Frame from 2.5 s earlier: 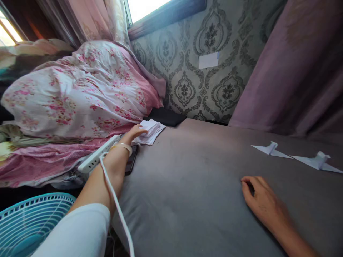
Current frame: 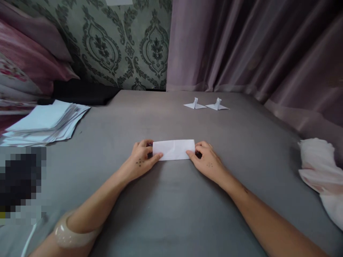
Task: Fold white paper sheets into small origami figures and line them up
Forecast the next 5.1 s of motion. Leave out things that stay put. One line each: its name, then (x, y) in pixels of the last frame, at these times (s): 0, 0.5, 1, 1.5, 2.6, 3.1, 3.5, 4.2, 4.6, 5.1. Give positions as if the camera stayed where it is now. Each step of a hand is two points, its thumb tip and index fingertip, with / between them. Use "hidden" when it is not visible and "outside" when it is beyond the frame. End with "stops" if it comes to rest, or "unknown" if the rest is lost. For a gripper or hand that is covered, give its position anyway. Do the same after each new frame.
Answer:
left hand: (162, 153)/(158, 159) (160, 153)/(153, 159) (159, 152)/(157, 146) (176, 159)/(176, 155) (171, 147)/(170, 150) (171, 149)/(170, 152) (163, 153)/(165, 144) (171, 150)/(170, 156) stops
right hand: (188, 151)/(194, 158) (188, 151)/(195, 157) (190, 152)/(194, 153) (194, 150)/(184, 144) (184, 150)/(185, 141) (188, 155)/(178, 152) (189, 154)/(178, 154) (184, 150)/(186, 156) stops

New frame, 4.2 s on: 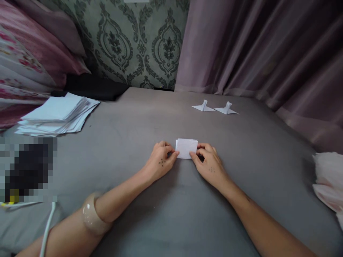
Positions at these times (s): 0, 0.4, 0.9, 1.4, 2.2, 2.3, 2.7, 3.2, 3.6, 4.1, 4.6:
left hand: (178, 152)/(177, 158) (178, 152)/(174, 157) (178, 153)/(174, 157) (179, 155)/(181, 156) (176, 154)/(178, 144) (176, 154)/(178, 143) (176, 155)/(177, 141) (180, 158)/(182, 156) (174, 153)/(179, 152) (176, 155)/(175, 156) (176, 149)/(171, 153)
right hand: (191, 153)/(193, 159) (190, 152)/(195, 158) (189, 153)/(195, 158) (189, 154)/(185, 152) (191, 154)/(186, 144) (191, 154)/(186, 144) (191, 154)/(187, 143) (202, 147)/(201, 137) (194, 157)/(188, 148) (192, 157)/(188, 158) (192, 151)/(193, 157)

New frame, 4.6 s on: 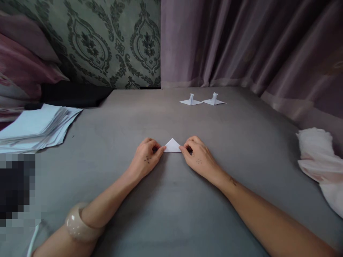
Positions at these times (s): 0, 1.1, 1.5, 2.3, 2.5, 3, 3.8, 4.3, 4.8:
white paper sheet: (173, 146) (173, 147) (173, 147) (171, 147) (169, 147) (167, 147) (173, 146) (176, 150) (176, 155)
left hand: (165, 147)/(161, 152) (164, 147)/(159, 152) (165, 147)/(159, 151) (160, 151)/(165, 153) (159, 159)/(165, 161) (156, 162)/(159, 166) (164, 150)/(162, 147) (163, 151)/(168, 152) (174, 153)/(169, 142)
right hand: (182, 147)/(184, 152) (182, 148)/(186, 153) (183, 149)/(187, 154) (183, 155)/(176, 157) (176, 149)/(176, 152) (166, 150)/(173, 148) (192, 150)/(188, 146) (180, 153)/(179, 143) (175, 153)/(176, 148)

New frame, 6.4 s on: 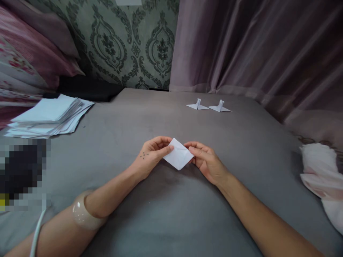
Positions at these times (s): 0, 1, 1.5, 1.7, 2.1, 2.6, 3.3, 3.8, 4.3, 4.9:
white paper sheet: (178, 154) (176, 143) (176, 137) (175, 139) (173, 139) (174, 140) (177, 137) (173, 140) (171, 134) (163, 137)
left hand: (175, 147)/(174, 143) (174, 138)/(174, 132) (183, 142)/(180, 132) (176, 138)/(174, 132) (166, 135)/(162, 132) (170, 150)/(169, 140) (170, 143)/(168, 139) (169, 139)/(166, 138) (160, 135)/(162, 134) (153, 140)/(148, 125)
right hand: (189, 148)/(185, 147) (179, 142)/(181, 136) (177, 137)/(179, 128) (178, 137)/(182, 127) (183, 136)/(189, 126) (184, 137)/(190, 126) (193, 134)/(193, 129) (186, 143)/(181, 140) (175, 154)/(167, 135) (179, 147)/(172, 148)

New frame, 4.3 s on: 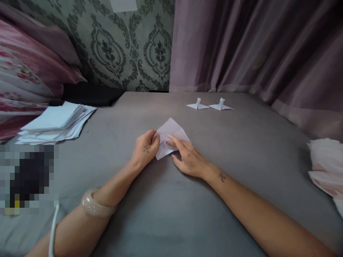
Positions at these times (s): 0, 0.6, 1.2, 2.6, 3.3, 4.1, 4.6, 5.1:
white paper sheet: (170, 136) (163, 139) (163, 137) (165, 138) (166, 138) (164, 137) (164, 140) (169, 140)
left hand: (160, 136)/(162, 136) (154, 142)/(148, 127) (166, 151)/(166, 154) (169, 149)/(169, 151) (169, 150)/(169, 151) (169, 149)/(169, 151) (161, 154)/(160, 155) (166, 148)/(168, 136)
right hand: (176, 155)/(167, 136) (180, 148)/(173, 150) (183, 150)/(178, 152) (186, 149)/(187, 152) (190, 147)/(188, 147) (184, 154)/(175, 156) (184, 157)/(173, 155) (182, 158)/(171, 154)

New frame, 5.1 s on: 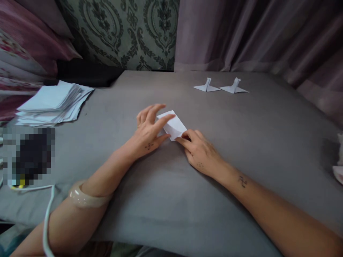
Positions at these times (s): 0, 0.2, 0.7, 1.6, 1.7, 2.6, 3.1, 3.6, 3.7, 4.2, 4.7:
left hand: (169, 134)/(171, 121) (171, 134)/(165, 121) (169, 137)/(171, 140) (166, 138)/(174, 140) (165, 139)/(174, 141) (169, 141)/(176, 143) (171, 139)/(178, 142) (172, 140)/(183, 142) (172, 141)/(184, 142) (167, 141)/(177, 145) (163, 141)/(174, 146)
right hand: (186, 145)/(174, 140) (186, 146)/(173, 141) (182, 152)/(174, 142) (184, 151)/(173, 143) (189, 149)/(176, 143) (195, 138)/(189, 135) (193, 137)/(188, 140) (195, 139)/(187, 140) (198, 139)/(189, 140) (179, 137)/(188, 129) (187, 137)/(191, 128)

